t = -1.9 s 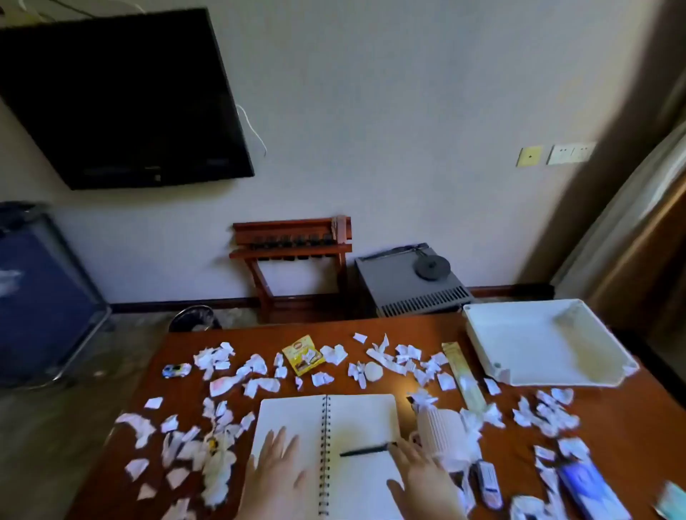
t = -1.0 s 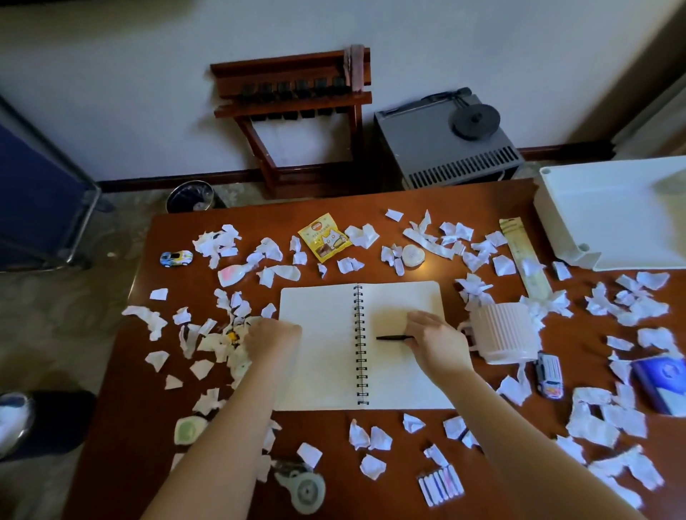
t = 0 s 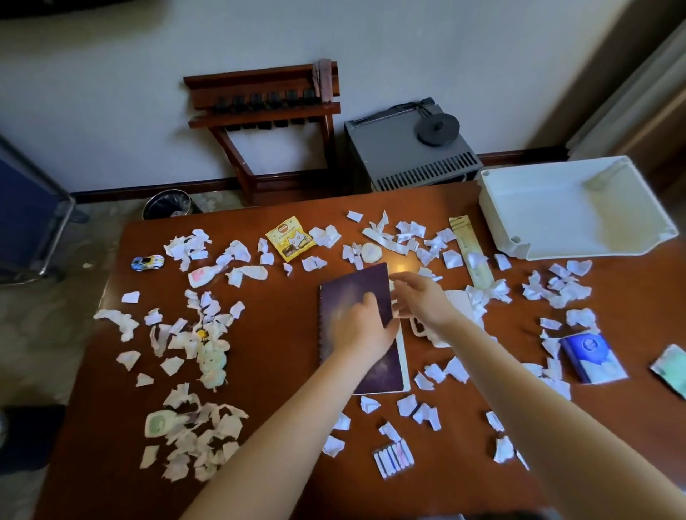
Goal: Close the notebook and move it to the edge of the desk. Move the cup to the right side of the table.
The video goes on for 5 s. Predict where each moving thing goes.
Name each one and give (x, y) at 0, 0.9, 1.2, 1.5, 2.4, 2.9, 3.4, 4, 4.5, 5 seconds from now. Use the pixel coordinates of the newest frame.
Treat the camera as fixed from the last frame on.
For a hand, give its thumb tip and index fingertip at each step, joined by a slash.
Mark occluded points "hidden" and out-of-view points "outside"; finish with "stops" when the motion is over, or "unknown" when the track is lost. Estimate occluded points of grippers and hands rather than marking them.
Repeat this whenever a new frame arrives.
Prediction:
purple spiral notebook: (361, 327) (358, 331) (320, 336) (233, 369) (243, 382) (151, 399) (132, 454) (128, 434) (114, 429) (114, 429)
left hand: (395, 310)/(372, 294) (334, 324)/(318, 325) (289, 333)/(272, 331) (190, 374)/(177, 369) (223, 399)/(198, 364) (93, 403)/(96, 384) (86, 446)/(72, 425) (93, 423)/(72, 398) (186, 354)/(181, 325) (378, 316)/(367, 289)
right hand: (397, 279)/(386, 278) (373, 332)/(383, 304) (342, 336)/(354, 297) (247, 363)/(260, 322) (251, 378)/(257, 339) (143, 398)/(149, 357) (122, 446)/(144, 399) (125, 424)/(144, 375) (241, 359)/(255, 326) (434, 311)/(458, 282)

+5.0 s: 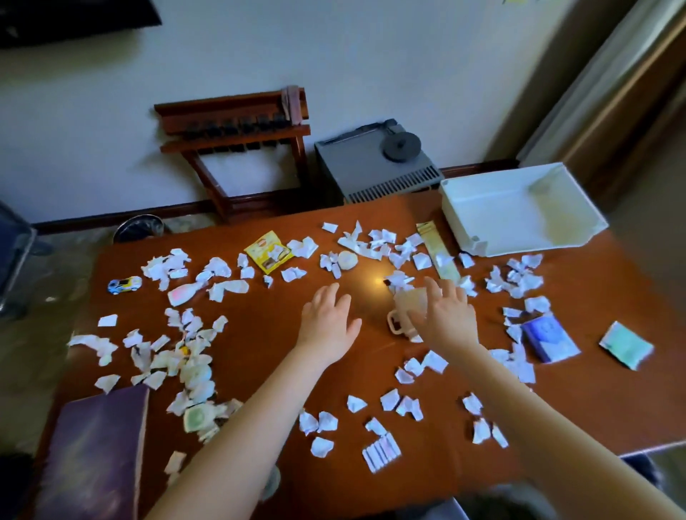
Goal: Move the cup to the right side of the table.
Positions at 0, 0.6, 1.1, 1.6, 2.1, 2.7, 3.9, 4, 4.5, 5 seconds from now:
ribbed pale pink mug: (414, 312) (419, 311) (512, 285) (610, 277) (621, 278) (633, 271) stops
left hand: (359, 314)/(347, 290) (392, 315)/(386, 309) (475, 280)/(478, 270) (580, 279)/(580, 265) (593, 288)/(587, 273) (610, 280)/(605, 274) (607, 282)/(604, 261) (604, 286)/(601, 264) (589, 287)/(579, 264) (506, 315)/(498, 300)
right hand: (409, 305)/(428, 278) (417, 307)/(435, 285) (513, 299)/(533, 255) (614, 295)/(633, 248) (628, 291)/(641, 247) (644, 263)/(645, 241) (641, 289)/(652, 254) (639, 286)/(653, 254) (655, 294)/(674, 271) (548, 331)/(557, 309)

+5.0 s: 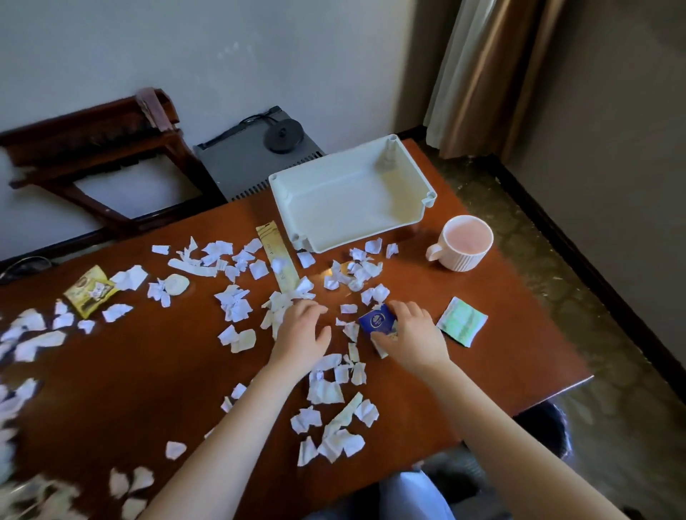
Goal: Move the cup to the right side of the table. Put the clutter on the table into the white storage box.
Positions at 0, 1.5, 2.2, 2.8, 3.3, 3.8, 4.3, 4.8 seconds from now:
white and blue toy van: hidden (295, 268) (295, 245) (295, 230) stops
blue tissue pack: (378, 325) (364, 262) (337, 194) (310, 205) stops
green sachet: (462, 321) (462, 321) (462, 321) (462, 321) (451, 324) (441, 328) (431, 331) (376, 287)
left hand: (327, 320)/(325, 302) (300, 263)/(290, 266) (304, 206)/(306, 208) (292, 202)/(278, 196) (302, 237)/(287, 222) (355, 335)/(346, 311) (341, 319)/(331, 301) (295, 266)/(258, 261)
right hand: (373, 328)/(389, 299) (367, 269)/(378, 244) (342, 194)/(346, 178) (317, 205)/(322, 198) (337, 224)/(339, 206) (436, 320)/(442, 299) (429, 337)/(439, 307) (375, 279)/(375, 278)

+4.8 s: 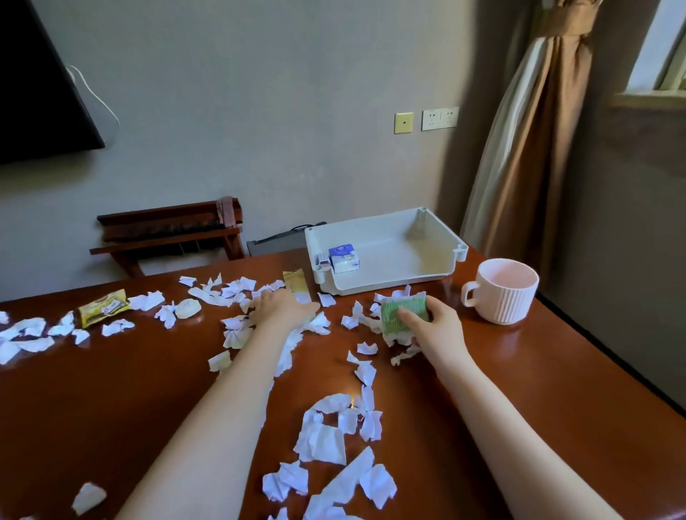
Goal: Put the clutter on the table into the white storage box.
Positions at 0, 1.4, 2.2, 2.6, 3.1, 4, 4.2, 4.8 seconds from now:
green sachet: (403, 315) (345, 275) stops
long pale yellow packet: (297, 286) (304, 218) (378, 239) (368, 263) stops
left hand: (316, 301)/(279, 296) (291, 228)/(297, 232) (319, 243)/(315, 238) (322, 247)/(317, 238) (259, 264)/(253, 255) (103, 299)/(80, 293) (129, 303)/(102, 291) (81, 299)/(81, 294)
right hand: (402, 308)/(402, 308) (352, 268)/(356, 269) (386, 229)/(383, 227) (382, 255)/(380, 252) (296, 247)/(295, 234) (181, 306)/(184, 302) (174, 312)/(178, 298) (177, 298)/(184, 288)

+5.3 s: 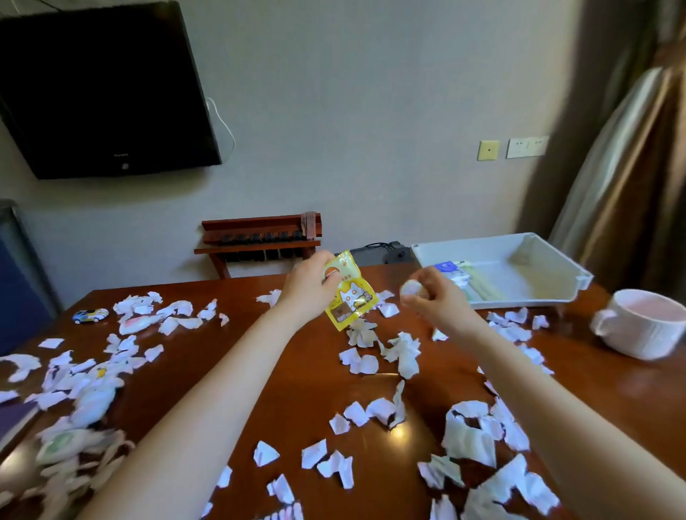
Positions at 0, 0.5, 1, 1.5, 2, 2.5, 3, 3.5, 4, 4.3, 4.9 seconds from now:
small round white soap: (413, 291) (488, 282) (480, 290) stops
yellow snack packet: (348, 291) (448, 258) (476, 251) (505, 270) stops
pack of batteries: (284, 514) (284, 514) (284, 514) (284, 514) (284, 514) (284, 514) (284, 514) (251, 501) (255, 462) (270, 434) (468, 334)
blue-grey correction tape dispenser: hidden hidden hidden hidden hidden hidden hidden outside outside (133, 509) (404, 340)
left hand: (335, 268)/(336, 262) (434, 235)/(436, 232) (465, 229)/(468, 221) (431, 260)/(422, 244) (440, 263)/(428, 254) (405, 310)/(394, 294) (248, 426)/(240, 398) (127, 518)/(103, 484) outside/(110, 491) (157, 517)/(139, 477) (421, 353)/(398, 310)
right hand: (401, 294)/(407, 282) (481, 275)/(487, 274) (493, 246)/(486, 244) (518, 265)/(523, 261) (494, 269)/(497, 254) (455, 297)/(450, 277) (298, 476)/(297, 442) (244, 515)/(253, 494) (245, 476)/(267, 465) (266, 449)/(277, 467) (478, 343)/(470, 343)

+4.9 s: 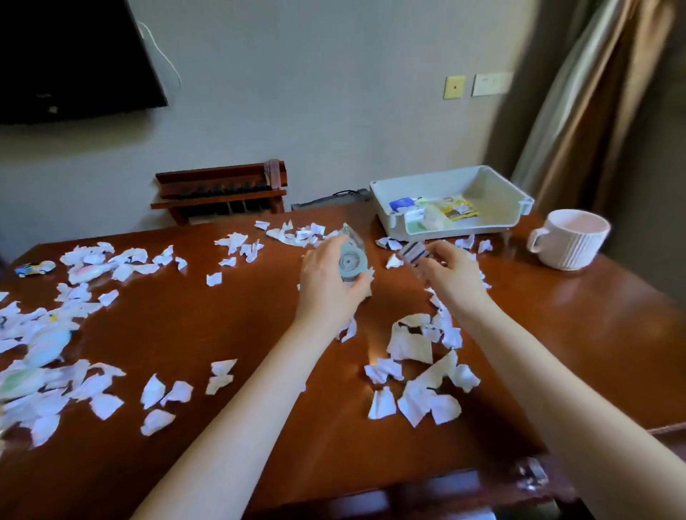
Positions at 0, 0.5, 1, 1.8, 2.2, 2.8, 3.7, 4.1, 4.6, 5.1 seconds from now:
pack of batteries: (413, 253) (470, 199) (464, 209) hidden hidden hidden hidden hidden hidden hidden
blue-grey correction tape dispenser: (350, 258) (430, 199) (434, 214) (424, 218) hidden hidden hidden hidden hidden hidden
small green and white bottle: (21, 382) (21, 382) (21, 382) (21, 382) (21, 382) (29, 376) (40, 368) (66, 342) (193, 263) (395, 188)
pale plush bunny keychain: (48, 342) (48, 342) (48, 342) (48, 342) (48, 342) (48, 342) (82, 321) (105, 284) (272, 215) (468, 164)
left hand: (367, 270)/(345, 232) (436, 207)/(423, 195) (423, 229)/(419, 220) (396, 195)/(381, 188) (287, 258)/(273, 244) (50, 360)/(40, 349) (52, 371)/(41, 372) (75, 352)/(66, 338) (211, 268)/(197, 252) (403, 192)/(393, 186)
right hand: (420, 259)/(414, 260) (476, 198)/(482, 190) (460, 216)/(460, 216) (438, 197)/(436, 182) (340, 261)/(341, 249) (116, 359)/(113, 338) (50, 329)/(90, 307) (89, 301)/(102, 282) (259, 225)/(268, 211) (455, 167)/(466, 159)

